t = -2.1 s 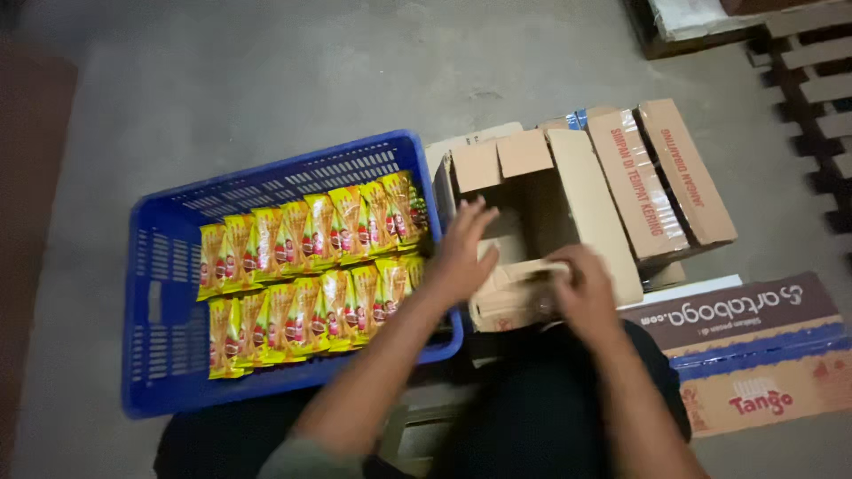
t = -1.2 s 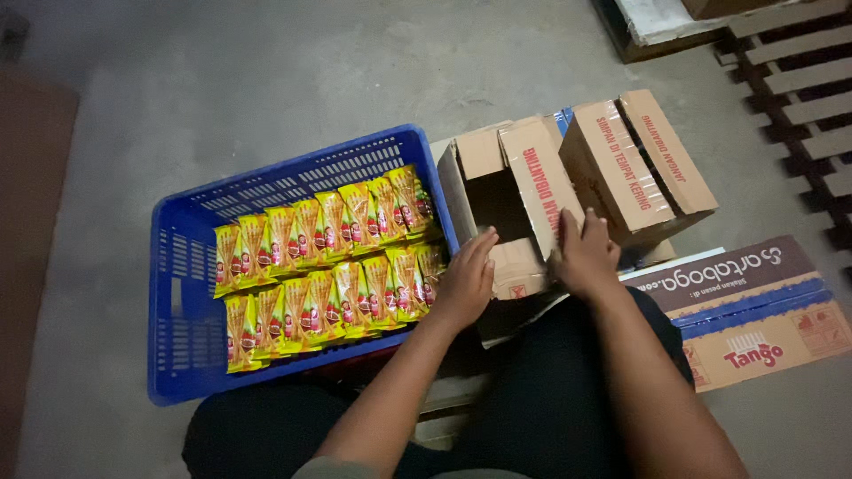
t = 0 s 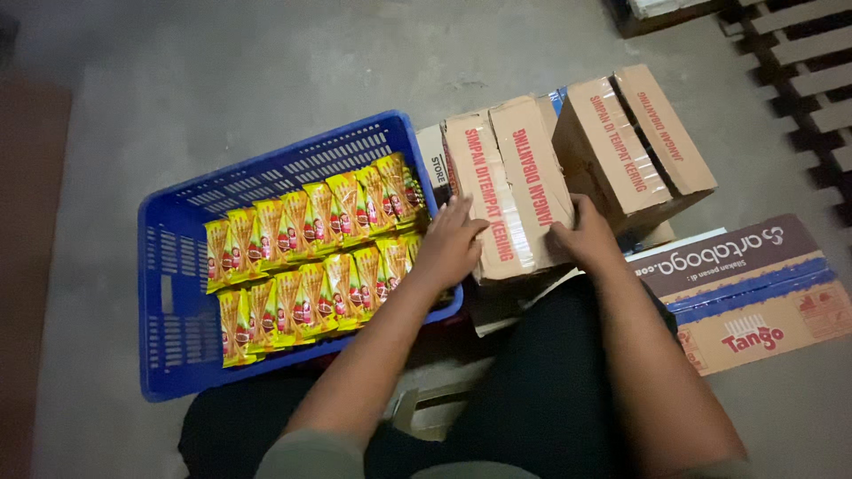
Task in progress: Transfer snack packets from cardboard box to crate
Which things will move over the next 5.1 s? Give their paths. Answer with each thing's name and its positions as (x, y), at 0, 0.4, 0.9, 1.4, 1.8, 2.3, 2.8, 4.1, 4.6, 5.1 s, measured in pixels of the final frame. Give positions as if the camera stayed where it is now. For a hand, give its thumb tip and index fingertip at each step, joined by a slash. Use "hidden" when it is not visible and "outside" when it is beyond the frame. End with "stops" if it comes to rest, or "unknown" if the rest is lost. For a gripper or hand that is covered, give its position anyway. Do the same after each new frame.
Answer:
empty brown cardboard box with red lettering: (509, 189) (504, 190) (502, 188) (511, 189) (544, 156) outside outside (649, 217) (738, 378) (685, 395)
left hand: (478, 245)/(486, 228) (495, 231)/(472, 197) (496, 236)/(475, 199) (500, 234)/(468, 197) (511, 232)/(467, 178) (755, 371)/(755, 278) (817, 411)/(846, 332) (589, 275)/(599, 240) (696, 401)/(700, 382) (510, 177)/(515, 172)
right hand: (553, 220)/(566, 196) (550, 223)/(563, 199) (515, 239)/(562, 181) (532, 226)/(559, 202) (565, 211)/(600, 191) outside outside (663, 267)/(681, 254) (766, 408)/(805, 402) (662, 191)/(673, 170)

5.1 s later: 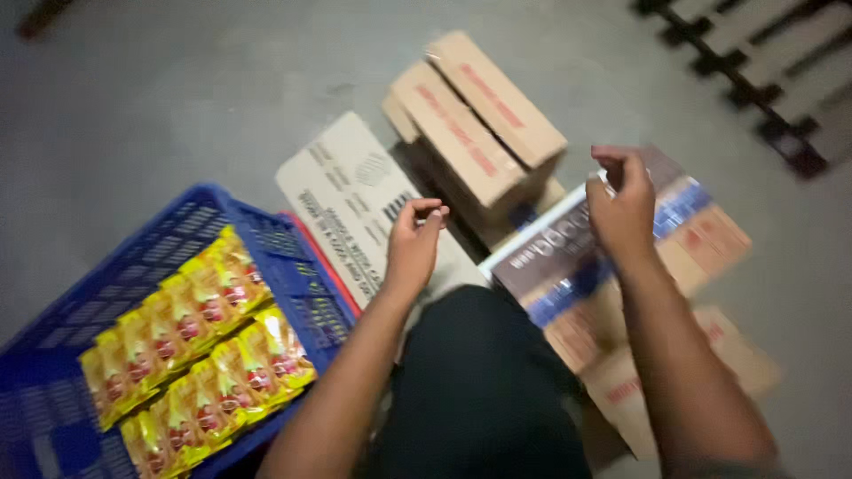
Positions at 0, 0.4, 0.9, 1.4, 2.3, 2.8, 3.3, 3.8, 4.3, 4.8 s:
brown cardboard box of white snack packets: (477, 120) (453, 109) (441, 114) (335, 159) (313, 208) (321, 209) (323, 215) (326, 216) (326, 212) (331, 208)
left hand: (435, 213)/(439, 203) (456, 159)/(430, 161) (459, 155)/(446, 159) (379, 202)/(363, 206) (364, 237)/(348, 236) (363, 244)/(347, 242) (354, 265)/(320, 243) (367, 303)/(366, 276) (366, 294)/(362, 271) (372, 288)/(366, 257)
right hand: (591, 179)/(595, 154) (492, 106)/(523, 85) (477, 118)/(498, 114) (393, 156)/(416, 145) (367, 194)/(394, 188) (376, 192)/(400, 186) (382, 232)/(400, 188) (409, 231)/(404, 201) (430, 223)/(456, 172) (425, 198)/(440, 204)

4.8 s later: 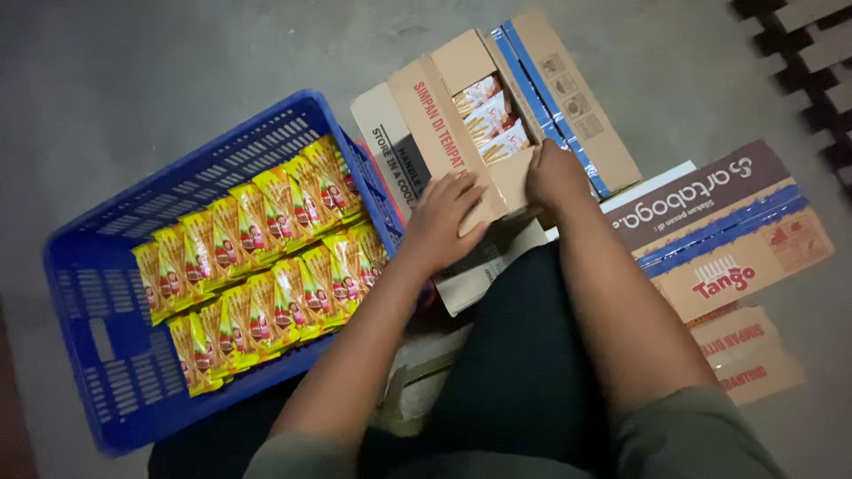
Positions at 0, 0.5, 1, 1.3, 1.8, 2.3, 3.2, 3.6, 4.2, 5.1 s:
brown cardboard box of white snack packets: (469, 130) (469, 132) (463, 141) (462, 145) (465, 153) (467, 148) (467, 145) (464, 150) (464, 156) (455, 147)
left hand: (488, 221)/(484, 190) (450, 201)/(435, 193) (446, 246)/(441, 220) (439, 245)/(432, 216) (434, 241)/(440, 213) (435, 242)/(441, 209) (440, 242)/(432, 209) (455, 229)/(425, 203) (451, 231)/(425, 202) (459, 232)/(428, 201)
right hand: (535, 146)/(542, 156) (549, 139)/(550, 148) (534, 152)/(536, 128) (498, 179)/(500, 176) (534, 234)/(512, 219) (511, 231)/(508, 218) (504, 219)/(503, 214) (478, 132)/(476, 116) (467, 92)/(447, 52) (438, 27)/outside

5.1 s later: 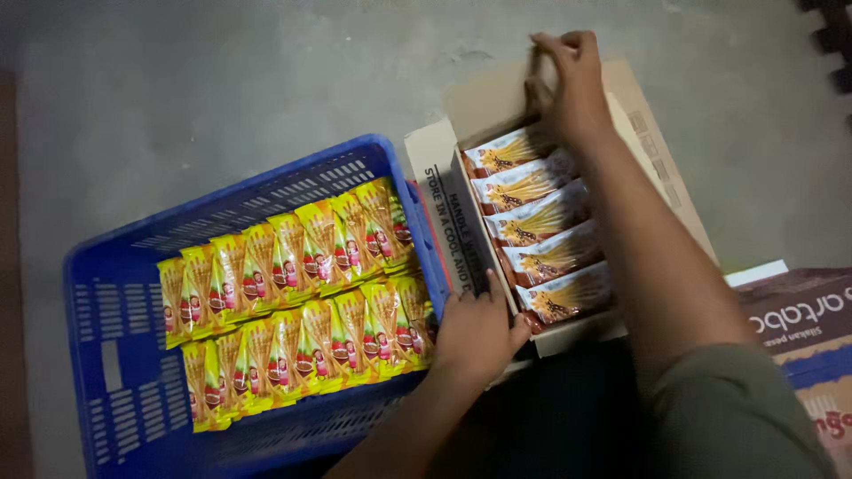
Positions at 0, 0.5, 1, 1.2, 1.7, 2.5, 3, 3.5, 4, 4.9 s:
brown cardboard box of white snack packets: (535, 220) (539, 224) (542, 211) (548, 208) (554, 185) (570, 179) (575, 188) (565, 190) (557, 195) (557, 195)
white and brown snack packet: (566, 295) (566, 295) (566, 295) (566, 295) (566, 295) (566, 295) (566, 295) (566, 295) (566, 295) (565, 261)
left hand: (526, 318)/(491, 271) (520, 315)/(490, 268) (518, 320)/(489, 274) (519, 321)/(493, 281) outside outside (372, 461)/(374, 423) (375, 459)/(377, 427) (371, 429)/(371, 419) (368, 431)/(368, 424)
right hand: (537, 80)/(534, 36) (563, 119)/(535, 113) (583, 160)/(608, 122) (647, 223)/(678, 191) (619, 290)/(618, 276) (621, 275)/(619, 262) (624, 280)/(634, 272) (596, 299)/(639, 271) (608, 293)/(625, 274) (574, 299)/(572, 283)

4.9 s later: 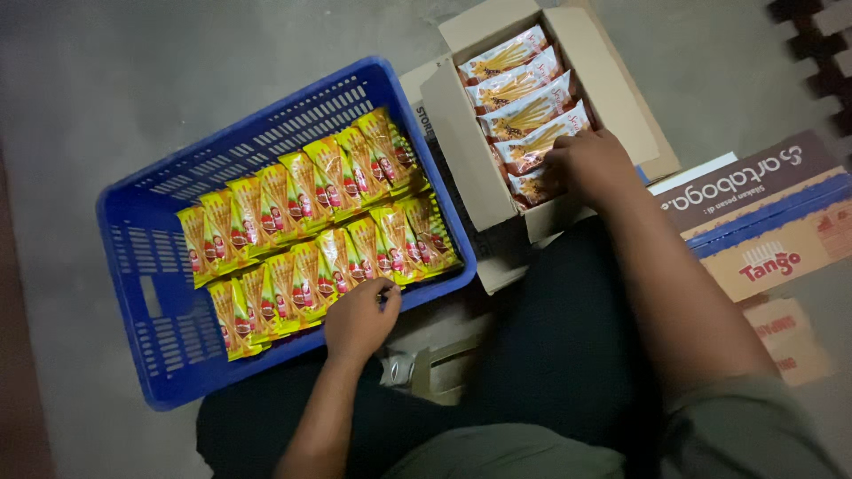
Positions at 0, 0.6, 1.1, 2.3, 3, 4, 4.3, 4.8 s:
white and brown snack packet: (543, 142) (445, 246) (328, 307) (237, 307) (202, 304) (207, 316) stops
left hand: (395, 289)/(393, 293) (413, 304)/(389, 272) (319, 342)/(312, 336) (233, 334)/(240, 329) (226, 321)/(217, 296) (290, 306)/(292, 295) (315, 300)/(313, 292) (325, 295)/(327, 295)
right hand: (554, 180)/(551, 167) (482, 234)/(459, 220) (371, 259)/(357, 244) (433, 252)/(425, 245) (446, 240)/(440, 235) (417, 247)/(412, 229) (422, 224)/(413, 217) (564, 152)/(546, 133)

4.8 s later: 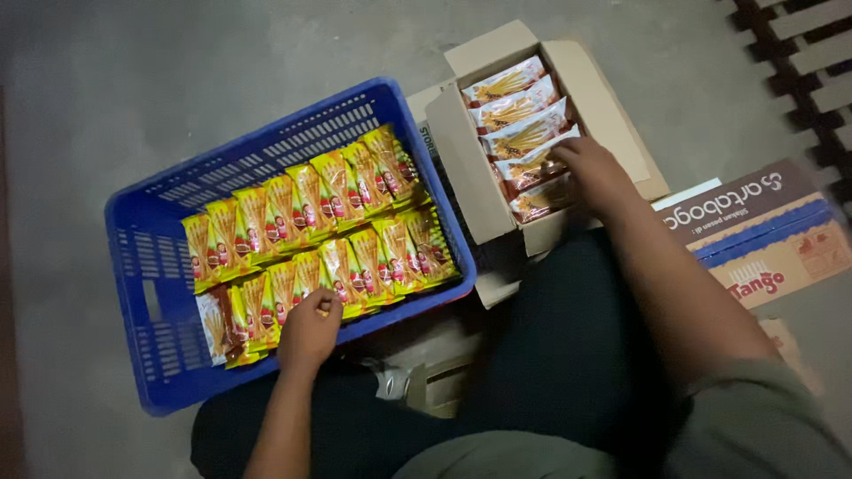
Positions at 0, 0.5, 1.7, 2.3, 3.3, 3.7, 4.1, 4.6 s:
white and brown snack packet: (535, 161) (526, 170) (409, 278) (328, 316) (242, 301) (238, 303) (231, 303) (227, 307)
left hand: (339, 302)/(340, 302) (340, 300)/(342, 301) (366, 327)/(350, 305) (306, 359)/(298, 361) (254, 316)/(246, 320) (252, 319)/(248, 312) (268, 323)/(243, 297) (258, 317)/(243, 302)
right hand: (569, 172)/(552, 154) (565, 167)/(551, 147) (445, 281)/(421, 262) (369, 320)/(344, 306) (444, 259)/(435, 249) (451, 252)/(446, 246) (459, 252)/(449, 243) (443, 256)/(440, 248)

